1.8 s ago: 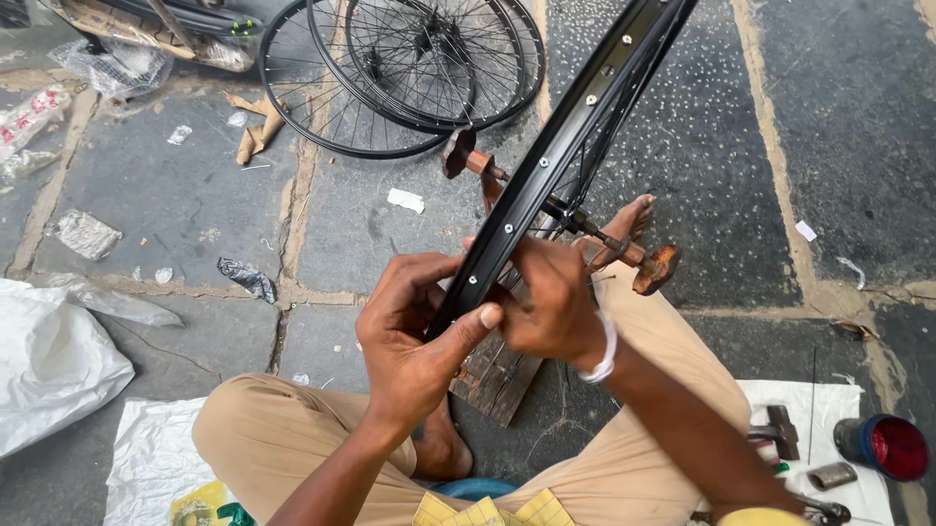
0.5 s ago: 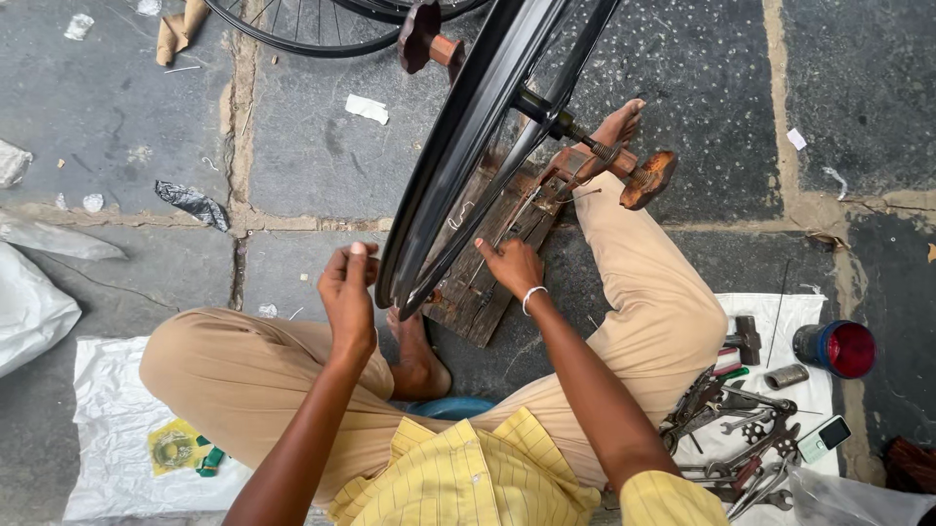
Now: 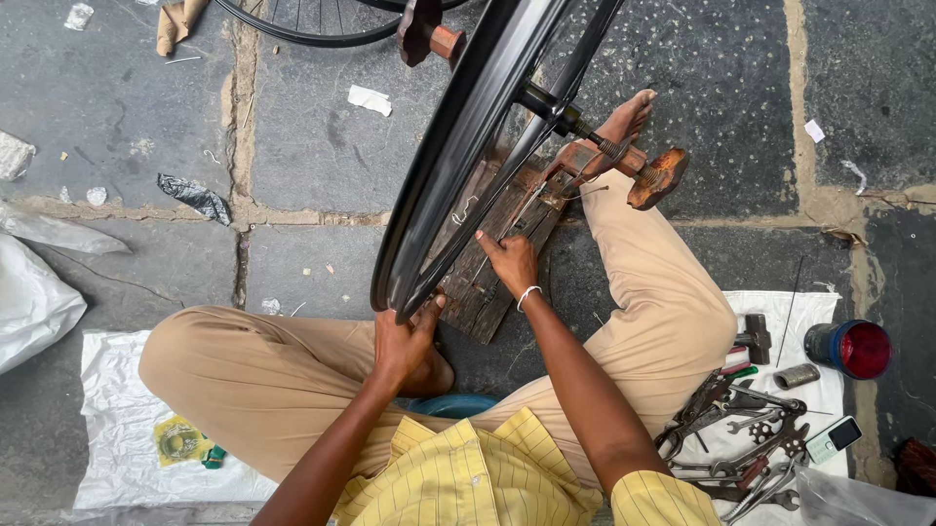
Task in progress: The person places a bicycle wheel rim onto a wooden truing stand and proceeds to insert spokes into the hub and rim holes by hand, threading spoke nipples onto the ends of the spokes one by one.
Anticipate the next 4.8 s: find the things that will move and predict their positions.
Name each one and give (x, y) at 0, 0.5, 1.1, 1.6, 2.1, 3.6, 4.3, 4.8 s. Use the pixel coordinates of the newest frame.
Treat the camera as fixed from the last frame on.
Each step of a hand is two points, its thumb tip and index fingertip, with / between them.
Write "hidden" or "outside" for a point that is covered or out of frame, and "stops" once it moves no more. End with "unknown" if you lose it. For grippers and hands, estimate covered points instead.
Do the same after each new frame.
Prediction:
black spoked bicycle wheel: (509, 96) (511, 100) (511, 97) (508, 99) (510, 101) (518, 81) (521, 78) (538, 75)
left hand: (439, 300)/(433, 291) (436, 297)/(431, 303) (466, 227)/(417, 169) (426, 307)/(413, 295) (389, 321)/(370, 287) (450, 259)/(427, 182) (466, 251)/(432, 158) (472, 242)/(429, 169)
right hand: (476, 234)/(506, 266) (476, 238)/(505, 268) (475, 235)/(504, 260) (475, 236)/(506, 264) (482, 249)/(506, 266) (432, 232)/(458, 191) (456, 218)/(465, 176) (438, 201)/(479, 160)

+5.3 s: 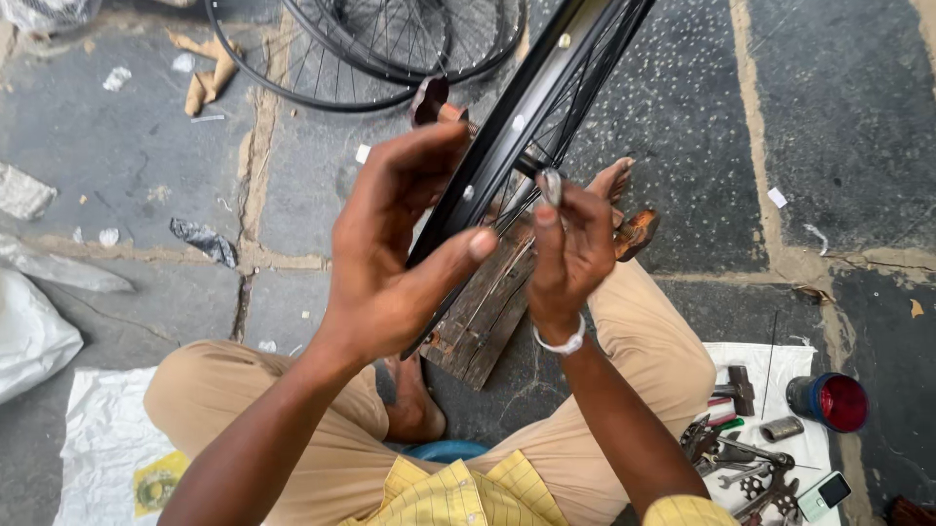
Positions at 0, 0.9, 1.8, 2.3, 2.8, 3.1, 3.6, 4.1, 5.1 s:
black spoked bicycle wheel: (512, 146) (528, 156) (525, 157) (520, 149) (504, 146) (506, 139) (508, 126) (529, 116) (551, 122)
small metal spoke key: (550, 187) (473, 329) (475, 269) (474, 268) (471, 272) (472, 271) hidden hidden hidden
left hand: (452, 262)/(419, 173) (438, 249)/(427, 258) (438, 250)/(426, 264) (428, 239)/(425, 237) (422, 320)/(416, 308) (420, 319)/(412, 307) (417, 308)/(376, 244) (456, 263)/(424, 205) (478, 270)/(461, 195)
right hand: (547, 220)/(556, 204) (469, 339)/(475, 333) (472, 279)/(477, 271) (473, 278)/(475, 268) (470, 283)/(471, 273) (471, 284)/(473, 273) (429, 289)/(421, 260) (431, 243)/(461, 201) (471, 261)/(475, 226)

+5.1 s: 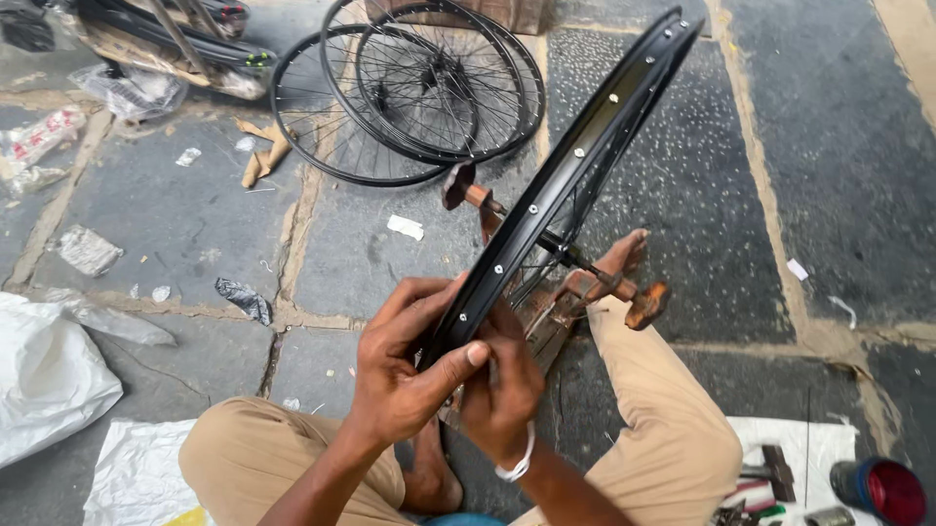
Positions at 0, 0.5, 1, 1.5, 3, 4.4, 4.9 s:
black spoked bicycle wheel: (547, 216) (537, 213) (526, 234) (513, 229) (499, 236) (504, 224) (514, 226)
left hand: (481, 352)/(464, 280) (481, 330)/(451, 275) (502, 307)/(474, 232) (336, 340)/(367, 343) (477, 292)/(449, 240) (422, 387)/(385, 329) (450, 356)/(424, 302)
right hand: (473, 341)/(478, 308) (460, 300)/(489, 274) (501, 294)/(511, 268) (485, 356)/(488, 344) (474, 357)/(481, 335) (430, 371)/(416, 343) (429, 331)/(448, 284)

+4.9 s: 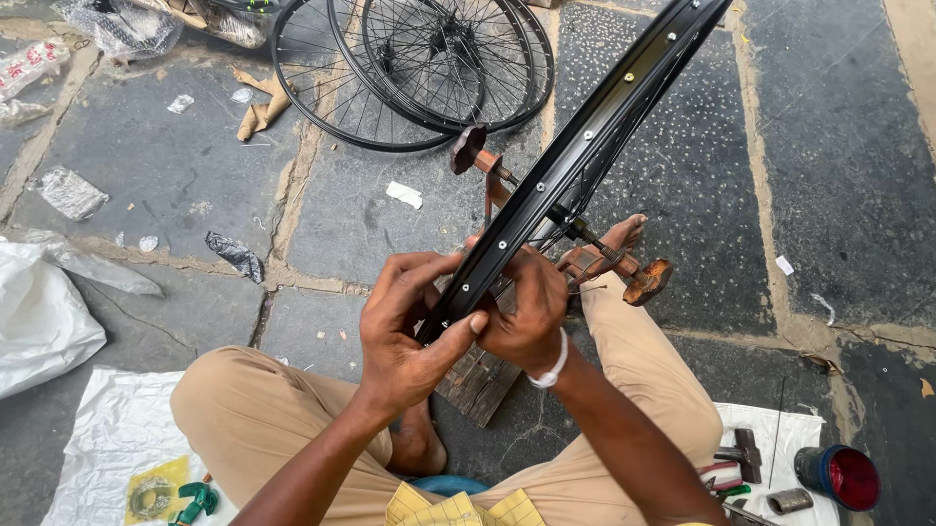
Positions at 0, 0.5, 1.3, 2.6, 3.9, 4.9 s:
black spoked bicycle wheel: (553, 193) (554, 194) (560, 189) (567, 190) (546, 212) (557, 205)
left hand: (477, 319)/(454, 263) (494, 317)/(480, 244) (496, 304)/(466, 240) (502, 309)/(484, 245) (444, 296)/(440, 297) (460, 296)/(453, 297)
right hand: (459, 292)/(481, 247) (491, 286)/(501, 259) (492, 268)/(504, 242) (488, 271)/(501, 243) (525, 381)/(525, 379) (485, 333)/(491, 324)

